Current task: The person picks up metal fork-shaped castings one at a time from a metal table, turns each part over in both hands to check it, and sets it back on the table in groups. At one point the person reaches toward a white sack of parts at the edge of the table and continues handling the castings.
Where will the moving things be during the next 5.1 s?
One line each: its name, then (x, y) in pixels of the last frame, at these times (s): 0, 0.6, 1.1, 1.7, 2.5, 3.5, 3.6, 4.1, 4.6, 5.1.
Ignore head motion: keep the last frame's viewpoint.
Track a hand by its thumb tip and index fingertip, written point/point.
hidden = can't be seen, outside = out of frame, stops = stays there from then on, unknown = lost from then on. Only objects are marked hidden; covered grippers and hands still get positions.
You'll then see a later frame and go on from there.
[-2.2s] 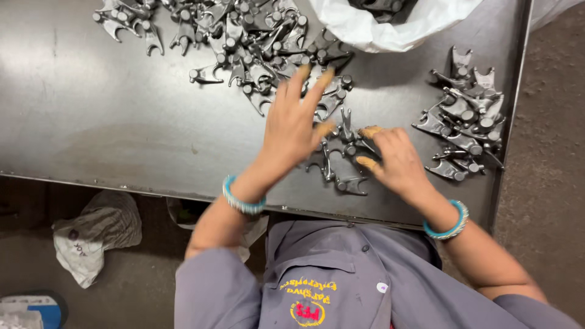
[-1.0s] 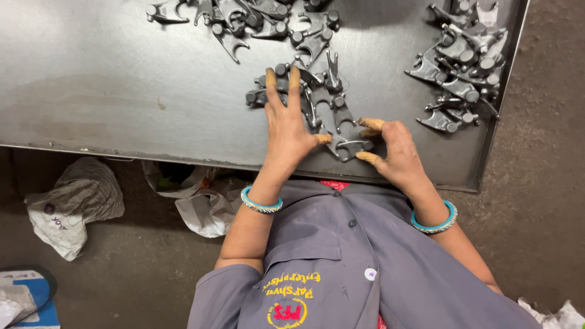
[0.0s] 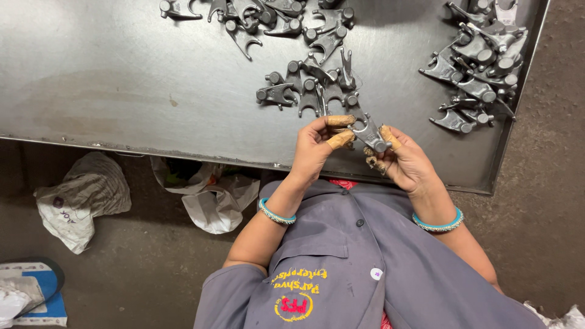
metal fork casting: (354, 106) (354, 106) (363, 106) (367, 120) (303, 136) (188, 225) hidden hidden hidden hidden
metal fork casting: (334, 91) (334, 91) (334, 91) (334, 91) hidden (359, 97) (361, 100) (363, 109) (530, 48) hidden
left hand: (347, 137)/(348, 121) (348, 143)/(335, 105) (331, 143)/(331, 114) (343, 139)/(332, 120) (296, 140)/(294, 125) (180, 219)/(169, 228) (172, 212)/(163, 220) (191, 117)/(173, 116) (334, 102)/(324, 85) (309, 107)/(305, 99)
right hand: (387, 129)/(376, 132) (449, 41)/(435, 32) (355, 114)/(366, 98) (365, 130)/(384, 110) (330, 121)/(336, 97) (365, 95)/(369, 83) (367, 108)/(378, 91) (362, 120)/(370, 111) (526, 60)/(549, 54) (525, 47)/(528, 35)

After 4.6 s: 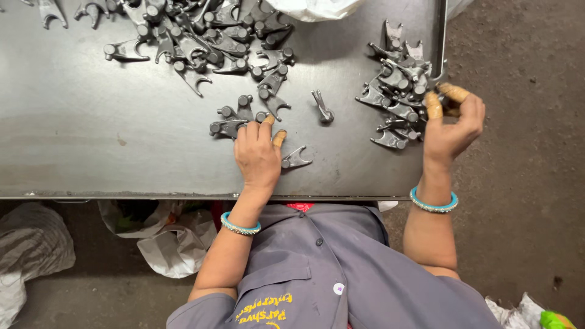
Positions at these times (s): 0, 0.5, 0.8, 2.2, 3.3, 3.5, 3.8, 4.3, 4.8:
metal fork casting: (294, 160) (294, 160) (294, 160) (294, 160) (320, 155) (315, 175) (334, 89) hidden hidden
metal fork casting: (323, 108) (323, 108) (323, 108) (323, 108) (323, 108) (323, 108) (323, 108) (333, 107) (323, 146)
metal fork casting: (272, 142) (270, 138) (289, 144) (320, 163) hidden hidden hidden hidden hidden
metal fork casting: (226, 129) (226, 129) (226, 129) (235, 129) (257, 148) (258, 150) (268, 153) (301, 159) hidden
metal fork casting: (228, 114) (228, 114) (228, 114) (229, 114) (250, 136) (250, 137) (261, 142) (295, 147) (297, 144)
left hand: (282, 135)/(271, 121) (260, 141)/(256, 134) (273, 151)/(271, 142) (255, 149)/(222, 110) (263, 160)/(242, 125) (264, 160)/(243, 126) (273, 162)/(254, 129) (308, 172)/(287, 137) (298, 152)/(292, 136)
right hand: (431, 93)/(445, 88) (430, 82)/(430, 73) (336, 144)/(343, 125) (318, 166)/(318, 156) (331, 141)/(321, 132) (316, 160)/(307, 154) (341, 114)/(344, 88) (335, 120)/(350, 98) (333, 158)/(342, 137)

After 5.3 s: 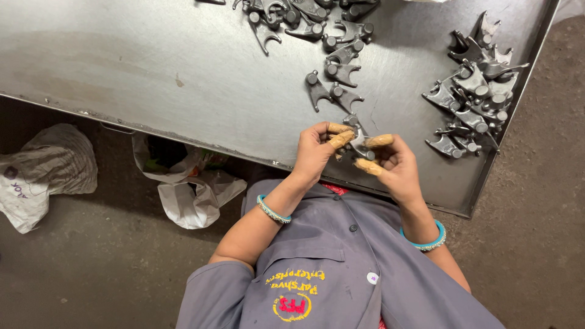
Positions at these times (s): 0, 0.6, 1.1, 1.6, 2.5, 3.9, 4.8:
metal fork casting: (359, 142) (365, 158) hidden hidden hidden hidden hidden
metal fork casting: hidden (348, 141) (355, 139) (446, 119) hidden hidden hidden
metal fork casting: (353, 122) (353, 122) (353, 122) (353, 122) (357, 130) (467, 76) hidden
left hand: (348, 137)/(350, 130) (324, 125)/(327, 124) (324, 147)/(319, 124) (325, 147)/(323, 125) (326, 145)/(324, 125) (339, 140)/(333, 120) (367, 18)/outside
right hand: (365, 163)/(372, 143) (372, 149)/(363, 151) (352, 152)/(353, 130) (435, 125)/(432, 118) (367, 142)/(374, 129) (452, 102)/(467, 95) (402, 80)/(412, 64)

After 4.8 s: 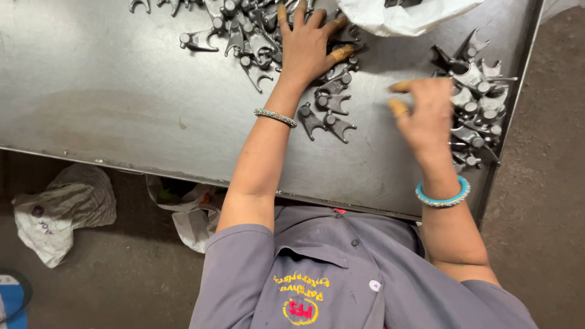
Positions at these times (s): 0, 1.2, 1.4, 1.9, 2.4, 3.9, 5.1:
metal fork casting: (339, 126) (350, 178) (354, 174) (360, 171) (355, 169) hidden hidden
metal fork casting: (310, 121) (310, 121) (310, 121) (310, 121) (310, 121) (363, 169) hidden
metal fork casting: hidden (312, 129) (312, 129) (312, 129) (312, 129) (340, 146) (347, 157)
left hand: (350, 51)/(340, 21) (325, 160)/(324, 147) (329, 165)/(330, 152) (344, 164)/(347, 154) (341, 163)/(340, 157) (328, 169)/(322, 138) (329, 170)/(320, 154)
right hand: (389, 105)/(396, 91) (357, 188)/(362, 168) (361, 185)/(373, 166) (376, 172)/(368, 169) (368, 175)/(361, 175) (360, 178)/(375, 163) (346, 164)/(346, 146)

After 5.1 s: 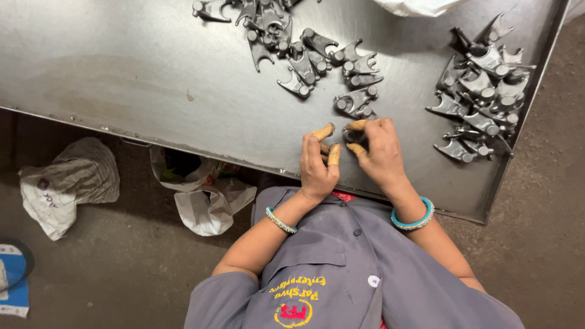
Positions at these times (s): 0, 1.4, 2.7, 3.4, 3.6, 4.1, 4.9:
metal fork casting: (353, 137) (364, 144) (180, 211) hidden hidden hidden hidden
metal fork casting: (365, 113) (365, 113) hidden (363, 124) (378, 141) (375, 135) hidden
left hand: (332, 151)/(325, 132) (343, 156)/(347, 148) (177, 213)/(172, 214) (199, 137)/(199, 132) (324, 140)/(321, 122) (355, 140)/(355, 134) (316, 101)/(307, 46)
right hand: (351, 145)/(352, 126) (367, 152)/(375, 135) unknown

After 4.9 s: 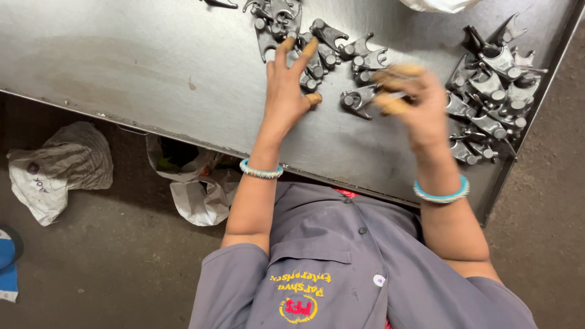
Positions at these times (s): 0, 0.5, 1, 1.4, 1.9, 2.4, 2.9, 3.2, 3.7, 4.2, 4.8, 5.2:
metal fork casting: (354, 103) (360, 150) (361, 159) (377, 159) (387, 163) (377, 157) (367, 158) hidden hidden hidden hidden hidden
metal fork casting: (312, 62) (321, 87) (332, 109) (339, 118) (361, 127) (357, 124) (357, 124) (357, 124) (376, 152) (395, 142) (464, 96) hidden
metal fork casting: (306, 80) (317, 103) (332, 125) (340, 135) (356, 147) (352, 144) stops
metal fork casting: (294, 53) (309, 65) (317, 89) (320, 102) (333, 111) stops
left hand: (320, 100)/(314, 45) (321, 119)/(323, 72) (333, 137)/(332, 94) (341, 147)/(337, 105) (355, 148)/(354, 123) (359, 152)/(360, 152) (341, 150)/(344, 145) (332, 146)/(338, 139) (336, 149)/(340, 143) (336, 149)/(340, 143) (334, 155)/(338, 138) (332, 152)/(327, 132)
right hand: (381, 99)/(393, 72) (379, 166)/(367, 160) (356, 171)/(375, 154) (375, 166)/(396, 153) (385, 172)/(403, 157) (396, 159)/(393, 153) (378, 167)/(379, 163) (406, 128)/(413, 99) (374, 165)/(386, 154) (417, 147)/(409, 142) (443, 115)/(450, 94) (354, 149)/(364, 143)

